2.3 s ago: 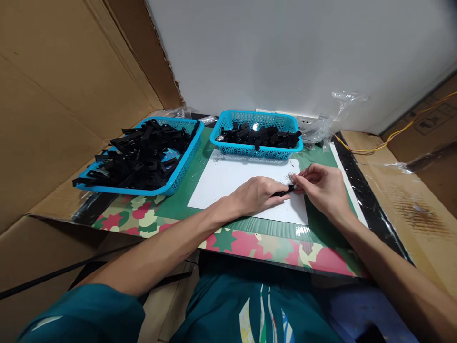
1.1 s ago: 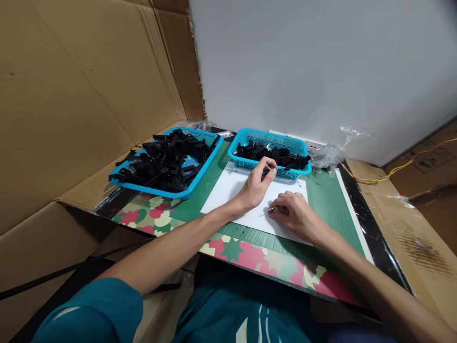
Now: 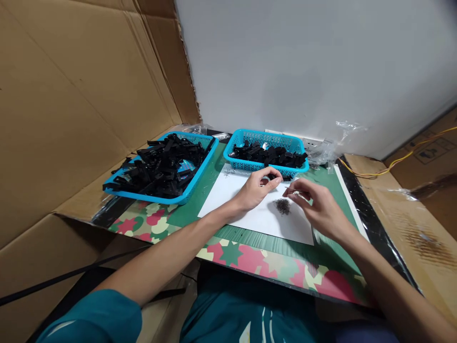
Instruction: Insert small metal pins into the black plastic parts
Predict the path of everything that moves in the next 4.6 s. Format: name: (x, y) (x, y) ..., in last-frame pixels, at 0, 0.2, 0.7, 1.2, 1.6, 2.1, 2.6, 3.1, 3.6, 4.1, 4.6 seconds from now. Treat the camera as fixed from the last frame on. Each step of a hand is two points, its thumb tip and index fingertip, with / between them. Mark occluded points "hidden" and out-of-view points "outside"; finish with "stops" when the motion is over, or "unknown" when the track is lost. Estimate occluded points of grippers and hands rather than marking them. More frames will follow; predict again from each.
black plastic part: (275, 178) (281, 180) (283, 192) (282, 194) (283, 187) (287, 188) (296, 179) (298, 181) (296, 184) (290, 199) (298, 213)
left hand: (283, 178)/(282, 182) (286, 182)/(285, 186) (294, 198)/(290, 201) (286, 196)/(287, 200) (287, 187)/(284, 191) (290, 189)/(288, 192) (292, 188)/(292, 170) (291, 190)/(297, 180) (290, 186)/(296, 185) (293, 204)/(292, 197) (292, 216)/(290, 213)
right hand: (289, 195)/(289, 198) (294, 191)/(297, 192) (294, 201)/(297, 190) (294, 197)/(292, 197) (290, 194)/(289, 196) (292, 194)/(296, 197) (299, 193)/(301, 201) (294, 195)/(296, 204) (296, 192)/(290, 195) (303, 202)/(297, 205) (310, 198)/(302, 199)

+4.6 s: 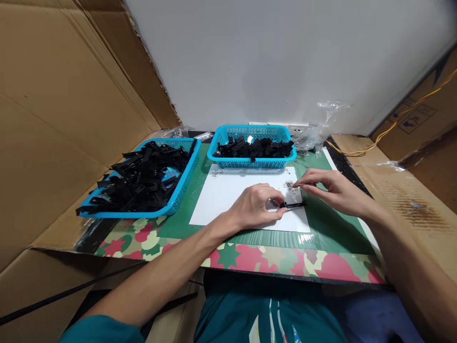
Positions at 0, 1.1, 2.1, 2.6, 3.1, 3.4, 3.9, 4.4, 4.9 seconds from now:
black plastic part: hidden hidden hidden hidden hidden hidden (187, 151) (236, 171) (289, 179)
left hand: (285, 209)/(283, 206) (284, 208)/(281, 207) (228, 127)/(232, 130) (151, 182)/(142, 185) (148, 178)/(136, 181) (151, 164)/(140, 169) (189, 156)/(178, 155) (239, 175)/(239, 171) (283, 185)/(286, 190)
right hand: (300, 188)/(292, 190) (280, 192)/(287, 198) (305, 176)/(300, 183) (294, 192)/(299, 194) (299, 190)/(304, 193) (301, 182)/(305, 185) (298, 189)/(299, 194) (297, 191)/(296, 195) (292, 186)/(298, 192)

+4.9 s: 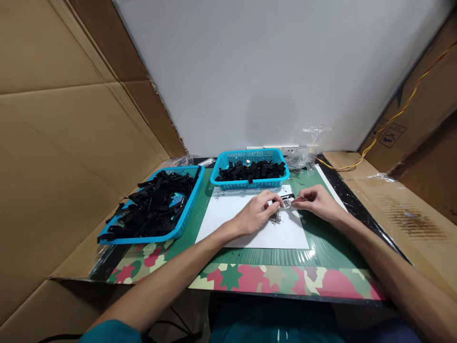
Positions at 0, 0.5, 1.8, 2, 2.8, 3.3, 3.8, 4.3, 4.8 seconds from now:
black plastic part: (285, 197) (283, 197) (282, 199) (284, 197) (285, 215) (287, 215) (287, 215) (288, 214) (291, 210)
thin metal needle tool: (294, 200) (291, 200) (308, 192) (313, 189) (298, 209) (298, 211) (300, 203) stops
left hand: (280, 203)/(284, 208) (284, 205)/(284, 208) (276, 193)/(281, 196) (284, 204)/(284, 195) (294, 221)/(288, 228) (295, 221)/(286, 233) (293, 220)/(284, 233) (293, 221)/(281, 233) (290, 213)/(283, 226)
right hand: (290, 204)/(296, 208) (284, 206)/(290, 210) (293, 197)/(300, 200) (295, 192)/(302, 196) (295, 213)/(307, 216) (296, 214)/(304, 219) (299, 200)/(295, 204) (290, 201)/(298, 204) (292, 196)/(299, 202)

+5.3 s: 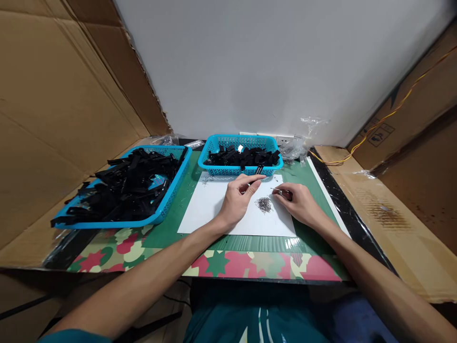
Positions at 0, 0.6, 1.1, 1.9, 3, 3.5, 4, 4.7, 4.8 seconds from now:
black plastic part: (258, 172) (258, 173) (259, 174) (261, 174) (261, 175) (261, 175) (261, 173) (270, 180) (270, 180)
thin metal needle tool: (276, 194) (268, 185) (267, 186) (269, 188) (270, 182) (272, 184) (275, 191) (277, 202) (276, 202)
left hand: (261, 180)/(265, 177) (260, 180)/(264, 184) (261, 180)/(265, 185) (262, 181)/(266, 187) (264, 186)/(265, 187) (263, 184)/(265, 187) (264, 187)/(262, 168) (267, 192)/(273, 175) (266, 190)/(273, 177)
right hand: (277, 194)/(272, 196) (270, 195)/(268, 198) (268, 192)/(267, 194) (269, 194)/(269, 196) (266, 183)/(268, 186) (267, 186)/(268, 187) (271, 187)/(269, 191) (266, 193)/(268, 199) (266, 192)/(266, 197)

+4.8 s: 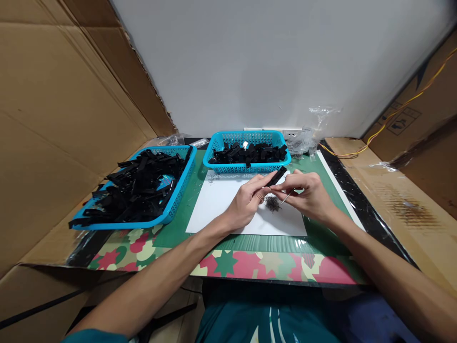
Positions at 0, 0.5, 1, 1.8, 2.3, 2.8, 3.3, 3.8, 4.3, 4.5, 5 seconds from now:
black plastic part: (276, 176) (280, 198) (291, 212) (286, 215) (262, 174) hidden hidden hidden hidden hidden hidden
black plastic part: hidden hidden hidden hidden hidden hidden hidden hidden hidden (137, 147) (265, 186)
thin metal needle tool: (284, 199) (299, 210) (296, 199) (294, 196) (325, 174) hidden hidden hidden hidden hidden (290, 189)
left hand: (273, 188)/(280, 173) (288, 203)/(291, 195) (288, 219)/(287, 213) (285, 220)/(286, 221) (273, 174)/(271, 169) (276, 138)/(274, 145) (146, 162)/(148, 165) (144, 182)/(135, 181) (126, 165)/(121, 169) (148, 146)/(149, 148) (270, 169)/(274, 174)
right hand: (272, 190)/(273, 194) (288, 200)/(287, 204) (296, 197)/(288, 198) (282, 205)/(288, 212) (317, 176)/(316, 177) (307, 178)/(301, 182) (290, 196)/(291, 200) (289, 193)/(294, 198) (291, 187)/(291, 190) (287, 189)/(285, 192) (288, 188)/(281, 187)

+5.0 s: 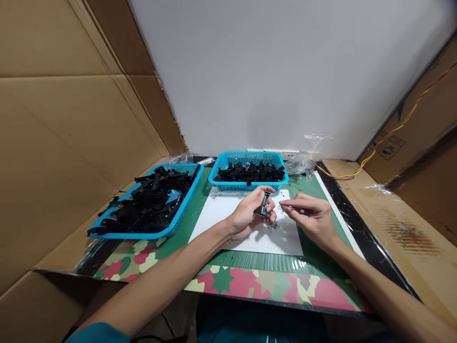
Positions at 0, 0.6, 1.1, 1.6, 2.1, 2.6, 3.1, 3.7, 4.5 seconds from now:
black plastic part: (264, 204) (261, 219) (263, 211) (266, 203) (265, 193) (277, 207) (283, 222) stops
thin metal needle tool: (287, 208) (287, 216) (287, 212) (296, 206) (301, 200) (291, 204) (294, 215) (292, 219) (292, 208)
left hand: (269, 189)/(273, 193) (278, 206)/(274, 215) (279, 206)/(273, 217) (278, 210)/(279, 204) (270, 197)/(274, 197) (282, 221)/(286, 200) (286, 233)/(291, 217) (289, 236)/(289, 229) (289, 236)/(290, 230)
right hand: (285, 207)/(279, 205) (284, 214)/(274, 209) (283, 211)/(276, 212) (289, 205)/(289, 207) (294, 199)/(295, 202) (292, 205)/(295, 209) (292, 215)/(304, 222) (292, 222)/(295, 228) (292, 208)/(291, 209)

